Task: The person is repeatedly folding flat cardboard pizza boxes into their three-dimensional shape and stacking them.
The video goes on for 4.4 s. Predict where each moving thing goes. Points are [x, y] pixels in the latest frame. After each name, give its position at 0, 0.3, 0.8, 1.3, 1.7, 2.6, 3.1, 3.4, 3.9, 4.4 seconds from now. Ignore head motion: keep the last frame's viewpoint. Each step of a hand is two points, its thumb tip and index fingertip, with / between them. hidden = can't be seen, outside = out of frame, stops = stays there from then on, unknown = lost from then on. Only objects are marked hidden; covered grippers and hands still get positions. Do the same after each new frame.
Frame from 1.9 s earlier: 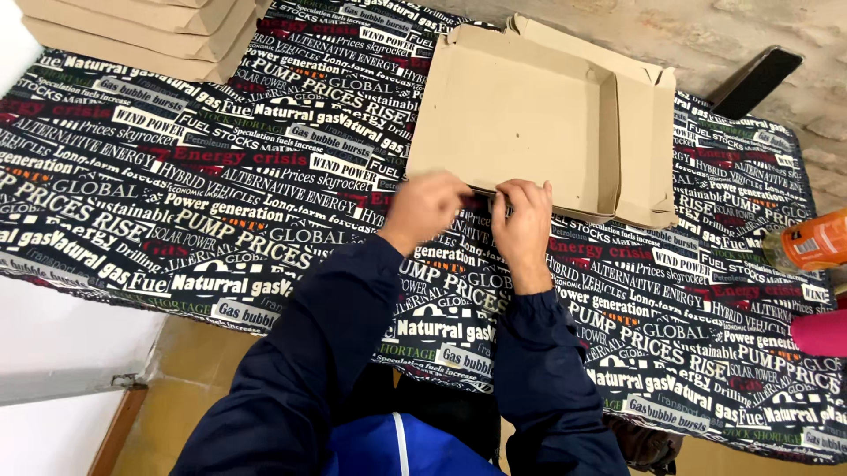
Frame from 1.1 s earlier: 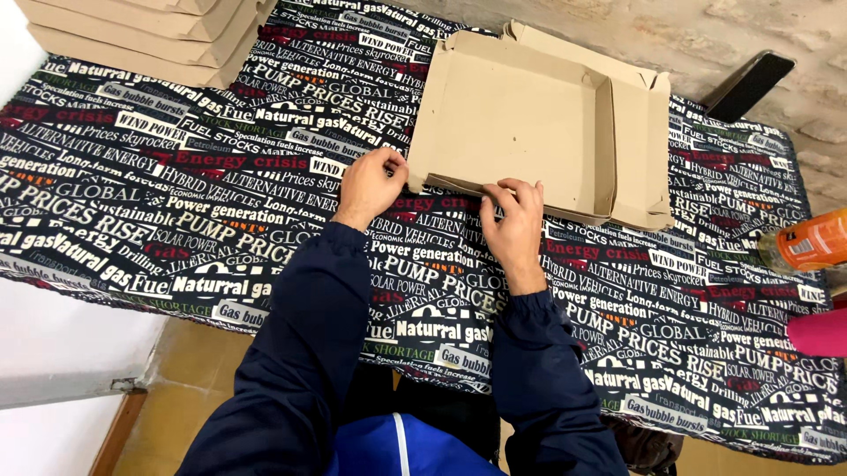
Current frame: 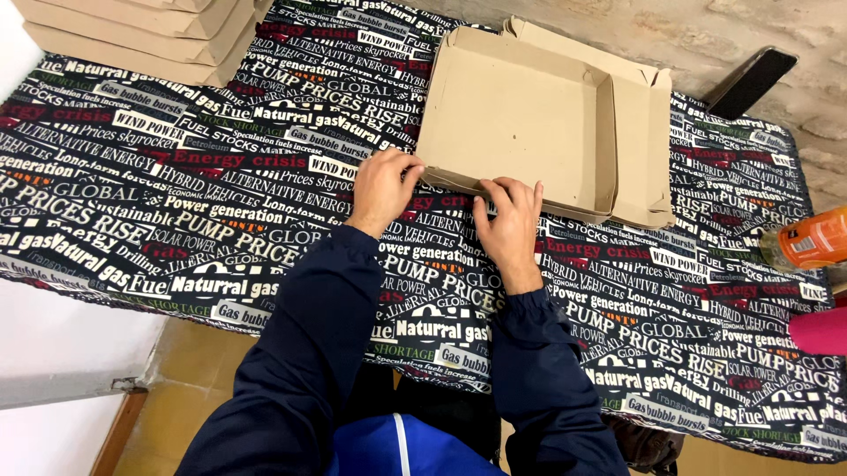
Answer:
left hand: [421, 170]/[421, 167] [424, 170]/[423, 167] [423, 167]/[421, 165] [417, 171]/[416, 169] [421, 171]/[419, 170] [413, 174]/[427, 169] [413, 173]/[429, 168] [413, 175]/[429, 170] [410, 179]/[417, 175] [441, 181]/[436, 177]
right hand: [477, 200]/[482, 183] [454, 199]/[457, 184] [442, 201]/[449, 183] [439, 208]/[444, 183] [443, 206]/[446, 179] [454, 202]/[453, 184] [455, 196]/[459, 192] [454, 194]/[458, 193] [461, 192]/[466, 194] [465, 190]/[469, 193]

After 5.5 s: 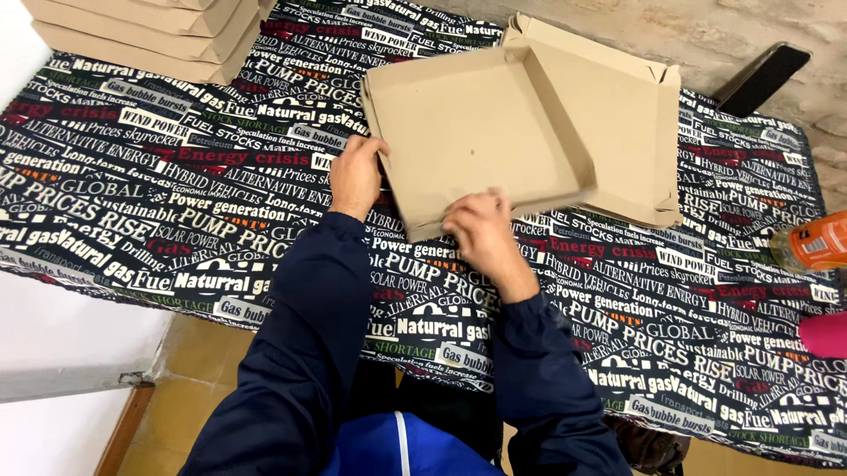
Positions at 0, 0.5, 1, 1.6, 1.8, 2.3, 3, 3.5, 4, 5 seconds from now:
brown cardboard pizza box: [476, 139] [493, 104] [491, 106] [491, 108] [499, 108] [507, 108] [512, 109] [512, 109] [520, 111] [522, 112]
left hand: [377, 152]/[385, 138] [475, 205]/[492, 185] [389, 149]/[393, 143] [383, 160]/[388, 159] [389, 161]/[395, 160] [414, 161]/[414, 159] [425, 166]/[429, 165] [411, 153]/[416, 144] [425, 158]/[428, 149] [416, 165]/[427, 161]
right hand: [443, 225]/[447, 229] [502, 192]/[503, 180] [502, 187]/[508, 170] [500, 185]/[510, 188] [509, 185]/[520, 189] [512, 186]/[522, 191] [513, 188]/[522, 191] [513, 180]/[522, 192] [525, 183]/[535, 193] [448, 166]/[429, 150]

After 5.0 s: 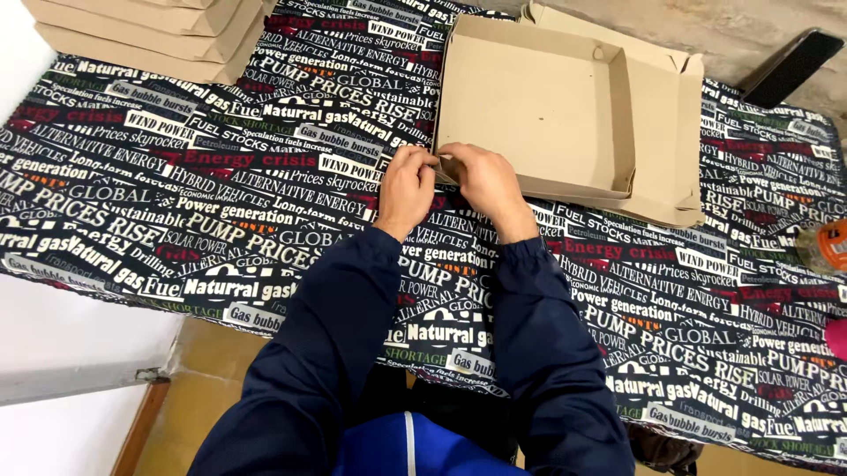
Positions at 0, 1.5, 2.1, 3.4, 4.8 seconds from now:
brown cardboard pizza box: [535, 110] [540, 104] [564, 99] [579, 126] [545, 114]
left hand: [424, 166]/[436, 162] [425, 164]/[437, 167] [442, 172]/[453, 168] [457, 181]/[461, 161] [452, 164]/[444, 146]
right hand: [457, 166]/[438, 151] [497, 123]/[479, 123] [635, 119]/[624, 107] [699, 219]/[696, 227] [623, 198]/[641, 179]

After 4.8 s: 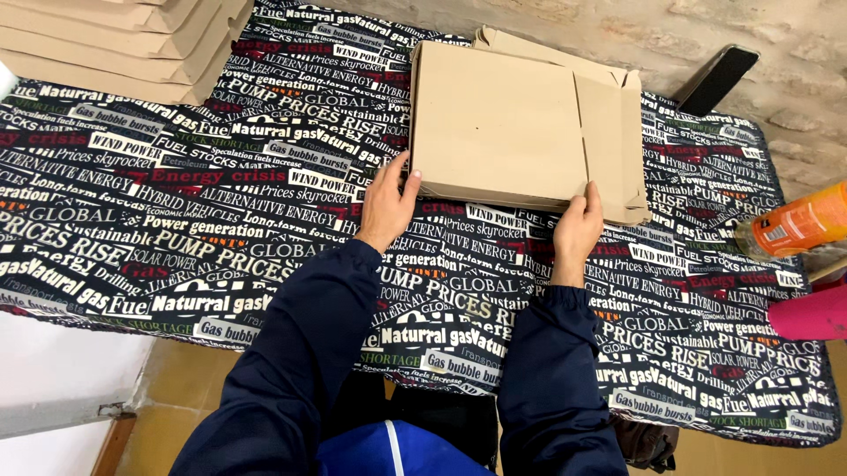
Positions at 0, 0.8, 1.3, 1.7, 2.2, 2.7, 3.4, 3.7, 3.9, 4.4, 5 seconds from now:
brown cardboard pizza box: [500, 126] [526, 135] [521, 138] [549, 128] [554, 133] [552, 132] [549, 136] [547, 136] [547, 137] [532, 144] [535, 86]
left hand: [416, 173]/[409, 157] [473, 222]/[480, 208] [391, 170]/[394, 154] [435, 181]/[444, 165] [463, 179]/[464, 170] [468, 180]/[467, 176] [463, 176]/[464, 173] [455, 171]/[455, 164] [453, 171]/[456, 158] [460, 193]/[464, 163] [418, 165]/[401, 139]
right hand: [577, 201]/[591, 183] [554, 185]/[587, 207] [567, 189]/[593, 193] [594, 200]/[605, 193] [502, 193]/[505, 191] [496, 192]/[500, 193] [488, 192]/[492, 194] [487, 198]/[501, 186] [495, 207]/[522, 168] [493, 211]/[503, 176] [435, 223]/[436, 215]

